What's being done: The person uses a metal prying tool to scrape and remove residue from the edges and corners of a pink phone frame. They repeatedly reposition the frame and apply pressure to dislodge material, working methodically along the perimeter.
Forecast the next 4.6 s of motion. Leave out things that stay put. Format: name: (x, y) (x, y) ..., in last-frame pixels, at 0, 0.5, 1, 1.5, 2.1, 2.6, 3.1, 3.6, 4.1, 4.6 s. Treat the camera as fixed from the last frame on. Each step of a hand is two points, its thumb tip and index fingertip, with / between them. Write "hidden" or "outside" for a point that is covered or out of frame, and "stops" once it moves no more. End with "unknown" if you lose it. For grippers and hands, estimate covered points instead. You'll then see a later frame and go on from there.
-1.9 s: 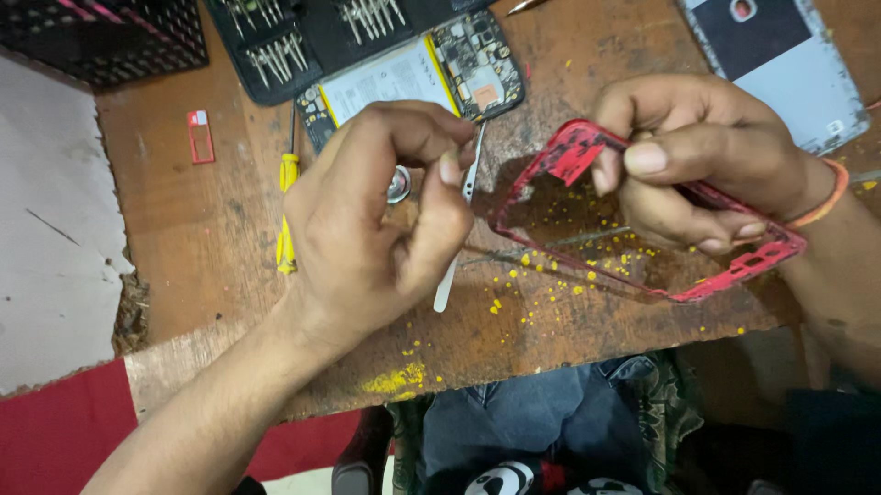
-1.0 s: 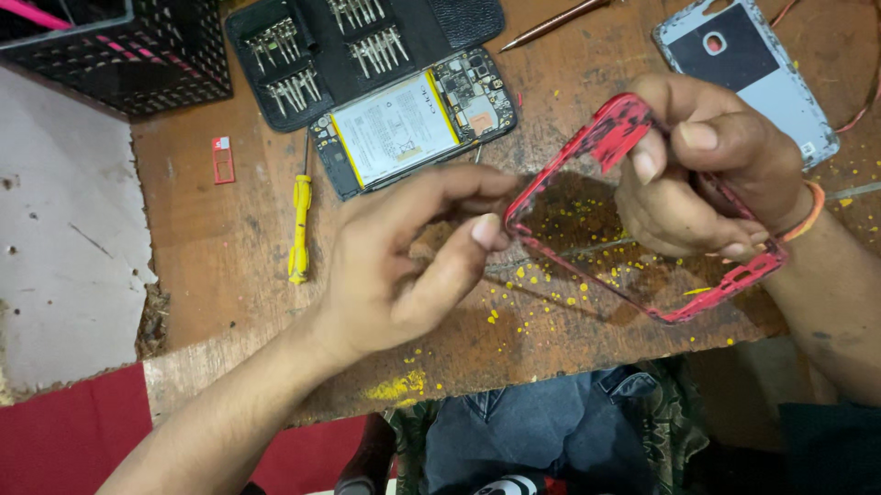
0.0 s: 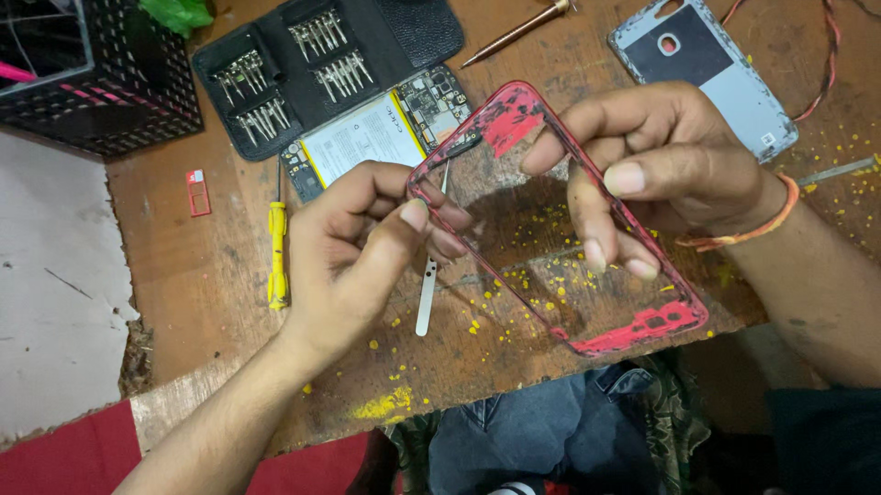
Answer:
pink phone frame: (556, 226) (563, 224) (549, 207) (546, 212) (530, 213) (537, 226) (551, 245) (547, 276) stops
left hand: (409, 210)/(433, 199) (420, 216)/(439, 203) (424, 222)/(440, 211) (427, 231)/(440, 231) (421, 229)/(434, 234) (430, 238)/(441, 240) (464, 273)/(467, 268) (481, 247)/(489, 219) (476, 251)/(486, 225) (471, 251)/(481, 228)
right hand: (623, 171)/(543, 166) (630, 186)/(574, 188) (602, 170)/(575, 174) (582, 166)/(572, 182) (561, 165)/(545, 141) (558, 159)/(552, 156) (549, 158)/(544, 158) (512, 197)/(511, 176) (506, 206)/(509, 185) (511, 198)/(510, 181)

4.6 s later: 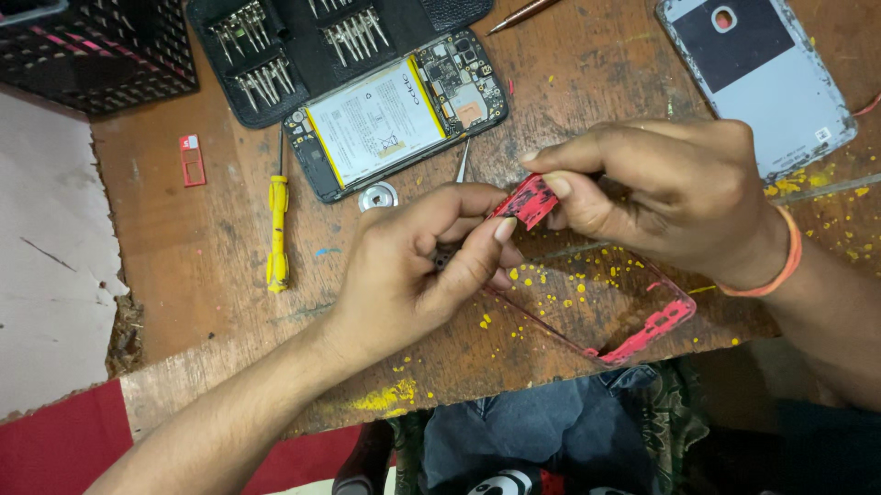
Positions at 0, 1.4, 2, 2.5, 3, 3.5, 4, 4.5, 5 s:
pink phone frame: (575, 267) (569, 262) (572, 267) (569, 264) (571, 267) (570, 267) (633, 216) (573, 155) (559, 162)
left hand: (500, 232)/(511, 206) (505, 229)/(501, 201) (498, 225)/(495, 207) (504, 229)/(497, 203) (511, 232)/(503, 209) (496, 224)/(492, 206) (453, 191)/(470, 178) (438, 177)/(452, 177) (433, 179)/(448, 181)
right hand: (549, 176)/(549, 156) (539, 189)/(552, 161) (536, 175)/(552, 159) (546, 193)/(558, 168) (561, 201)/(560, 166) (578, 156)/(609, 145) (627, 161)/(650, 146) (629, 203)/(648, 184) (636, 216)/(655, 193)

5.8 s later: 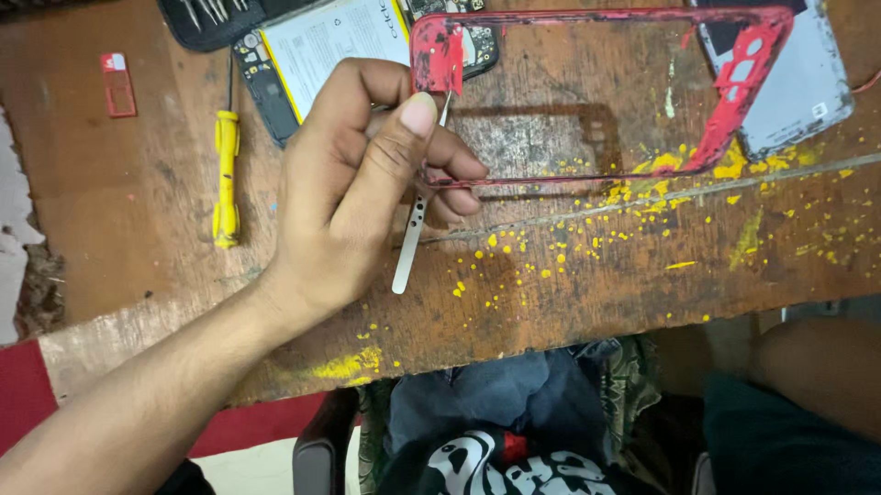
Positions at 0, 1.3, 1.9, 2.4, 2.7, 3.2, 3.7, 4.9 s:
pink phone frame: (589, 96) (542, 124) (522, 135) (543, 124) (563, 168) (555, 175) (553, 170) (540, 165)
metal tweezers: (420, 206) (420, 206) (380, 170) (445, 265) (395, 256) (444, 290) stops
left hand: (410, 107)/(425, 107) (430, 201)/(404, 127) (359, 195)/(410, 114) (496, 263)/(476, 216) (475, 226)/(467, 204) (502, 270)/(488, 245) (508, 265)/(494, 242) (508, 260)/(493, 239)
right hand: (624, 234)/(644, 203) (554, 218)/(567, 191) (562, 241)/(585, 214) (553, 266)/(586, 242) (558, 284)/(583, 264) (530, 299)/(551, 245) (530, 287)/(548, 259) (536, 275)/(534, 245)

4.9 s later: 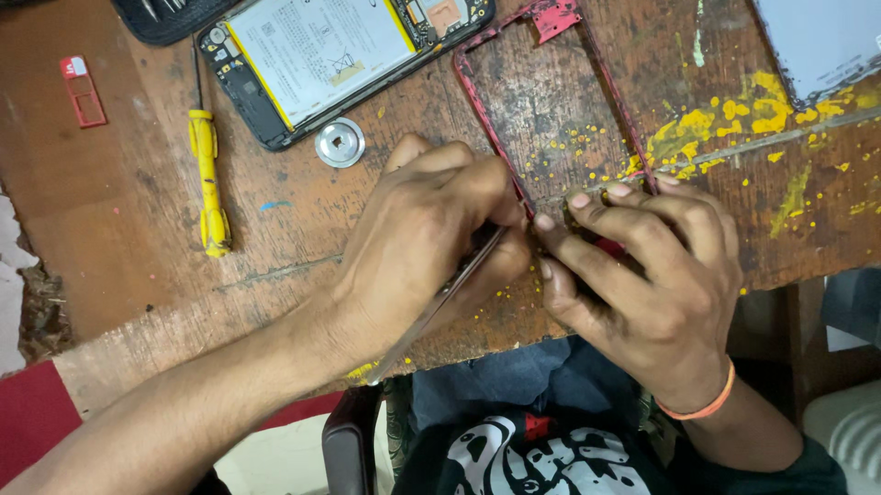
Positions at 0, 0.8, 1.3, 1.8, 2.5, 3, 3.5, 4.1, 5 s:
left hand: (521, 247)/(502, 228) (506, 246)/(505, 228) (512, 246)/(488, 227) (510, 258)/(494, 234) (509, 253)/(492, 237) (516, 257)/(493, 248) (509, 267)/(490, 249) (511, 264)/(494, 251) (510, 255)/(492, 248)

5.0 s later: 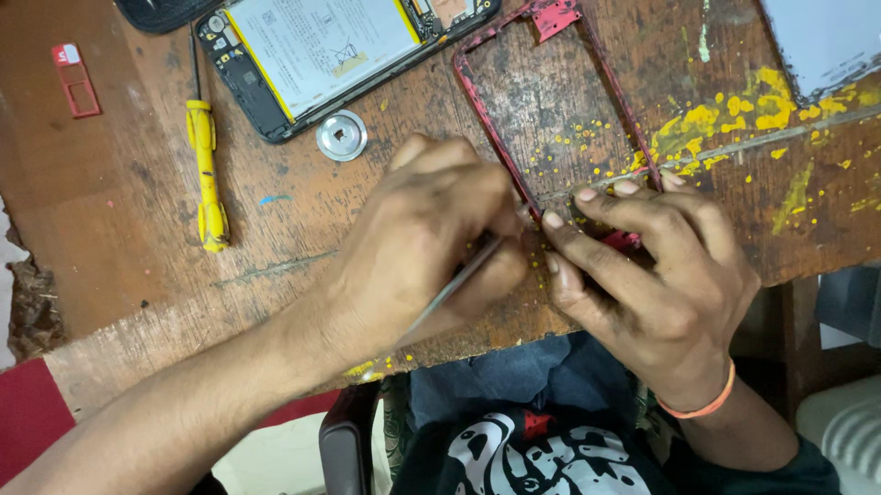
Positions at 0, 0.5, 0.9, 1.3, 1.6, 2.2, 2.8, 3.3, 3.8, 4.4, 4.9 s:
pink phone frame: (562, 127) (562, 125) (551, 124) (545, 124) (547, 122) (543, 126) stops
metal tweezers: (449, 290) (446, 246) (453, 233) (454, 233) (453, 233) (453, 233) (456, 233) (455, 239) (454, 238) (472, 247) (475, 244)
left hand: (513, 251)/(494, 244) (492, 204)/(512, 162) (475, 191)/(522, 147) (479, 193)/(520, 156) (477, 191)/(518, 159) (473, 192)/(517, 163) (478, 191)/(517, 162) (485, 194)/(519, 168) (483, 189)/(518, 167) (512, 231)/(518, 182) (504, 218)/(515, 198)
right hand: (558, 252)/(553, 218) (554, 256)/(556, 220) (542, 212)/(553, 191) (543, 212)/(552, 192) (543, 214)/(551, 190) (554, 214)/(561, 193) (547, 215)/(566, 198) (547, 208)/(565, 195) (555, 208)/(570, 197) (553, 203)/(572, 193) (550, 198)/(571, 190)

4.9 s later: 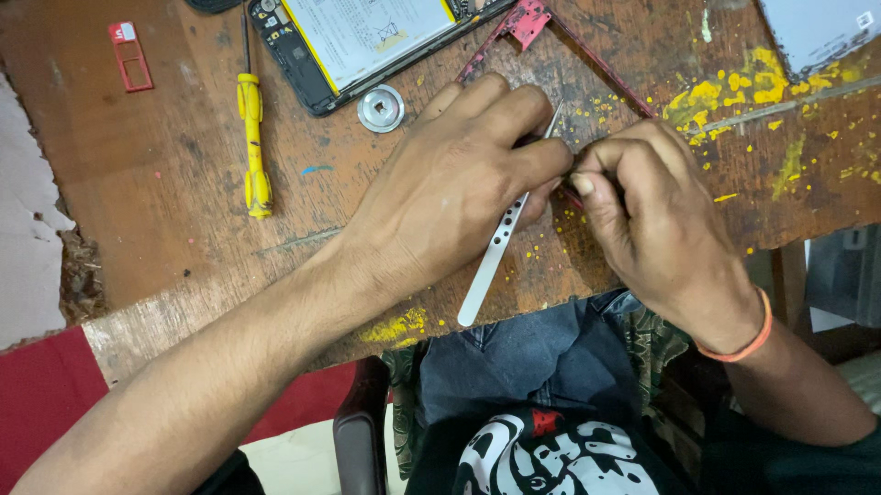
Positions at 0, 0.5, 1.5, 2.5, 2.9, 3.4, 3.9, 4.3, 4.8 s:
pink phone frame: (575, 110) (576, 112) (581, 119) (577, 123) (574, 121) (574, 123) (606, 161) (629, 169) (613, 188)
metal tweezers: (509, 220) (494, 210) (423, 158) (249, 167) (250, 203) (429, 190) (384, 220) (428, 215) (441, 219)
left hand: (537, 194)/(549, 173) (531, 181)/(535, 153) (502, 100)/(490, 101) (450, 135)/(422, 139) (412, 258)/(394, 249) (472, 173)/(452, 120) (484, 147)/(471, 126) (511, 167)/(500, 144) (504, 177)/(485, 164)
right hand: (577, 178)/(597, 170) (574, 200)/(585, 171) (573, 202)/(587, 183) (619, 182)/(622, 169) (605, 184)/(623, 161) (561, 212)/(589, 192) (579, 214)/(614, 174) (553, 187)/(542, 89) (544, 196)/(544, 98)

